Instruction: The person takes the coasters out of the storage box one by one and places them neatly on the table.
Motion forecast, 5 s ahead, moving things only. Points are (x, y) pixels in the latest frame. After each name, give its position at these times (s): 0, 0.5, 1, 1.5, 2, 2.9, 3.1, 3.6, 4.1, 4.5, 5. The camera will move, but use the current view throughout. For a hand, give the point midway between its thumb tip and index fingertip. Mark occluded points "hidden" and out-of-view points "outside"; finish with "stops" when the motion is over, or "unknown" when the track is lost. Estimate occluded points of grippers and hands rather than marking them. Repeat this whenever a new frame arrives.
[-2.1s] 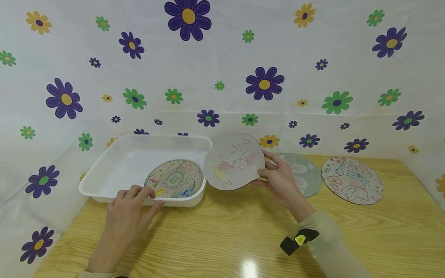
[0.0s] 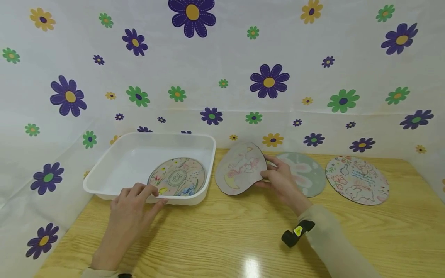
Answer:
right hand: (252, 162) (251, 160) (253, 160) (255, 162) (255, 162) (256, 161) (257, 161) (255, 168) (247, 176) (242, 179) (236, 181)

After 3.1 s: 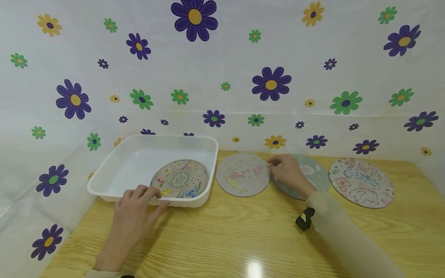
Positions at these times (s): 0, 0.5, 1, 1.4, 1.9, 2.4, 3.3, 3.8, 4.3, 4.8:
right hand: (259, 163) (257, 170) (249, 178) (244, 181) (238, 183) (235, 185) (226, 185) (220, 186) (218, 185) (214, 180)

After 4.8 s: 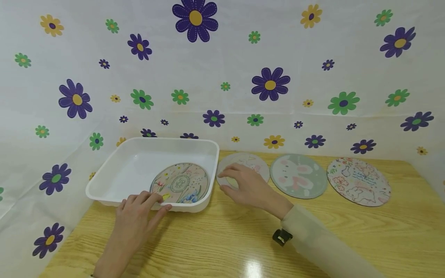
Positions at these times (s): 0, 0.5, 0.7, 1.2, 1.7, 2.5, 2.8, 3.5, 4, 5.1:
right hand: (214, 179) (208, 178) (205, 179) (198, 178) (192, 176) (185, 175) (182, 174) (183, 174) (182, 174) (183, 166)

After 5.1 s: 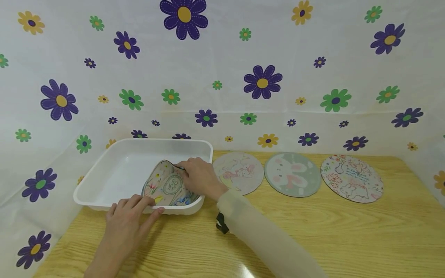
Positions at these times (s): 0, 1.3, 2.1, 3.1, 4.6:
beige floral coaster with green emblem: (172, 185) (171, 185) (169, 185) (170, 184) (184, 179)
right hand: (176, 167) (172, 167) (168, 169) (173, 165) (197, 162)

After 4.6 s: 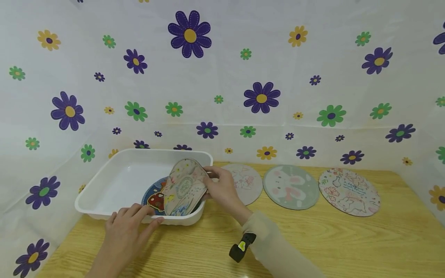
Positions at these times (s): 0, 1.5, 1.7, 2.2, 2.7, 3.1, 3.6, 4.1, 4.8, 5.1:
beige floral coaster with green emblem: (185, 188) (206, 183) (207, 183) (211, 182) (217, 183) (222, 184) (227, 184) (234, 182) (242, 186) (246, 187)
right hand: (197, 171) (222, 172) (223, 172) (227, 170) (234, 172) (238, 173) (244, 173) (252, 174) (258, 178) (263, 179)

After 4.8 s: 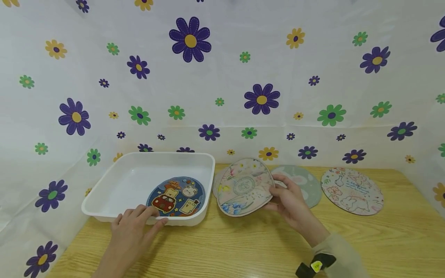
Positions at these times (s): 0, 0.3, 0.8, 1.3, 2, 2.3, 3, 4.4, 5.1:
beige floral coaster with green emblem: (244, 186) (248, 187) (256, 187) (263, 190) (269, 196) (272, 198) (283, 203) (307, 210) (319, 216)
right hand: (260, 178) (265, 179) (274, 179) (280, 182) (286, 187) (289, 189) (300, 195) (322, 203) (334, 208)

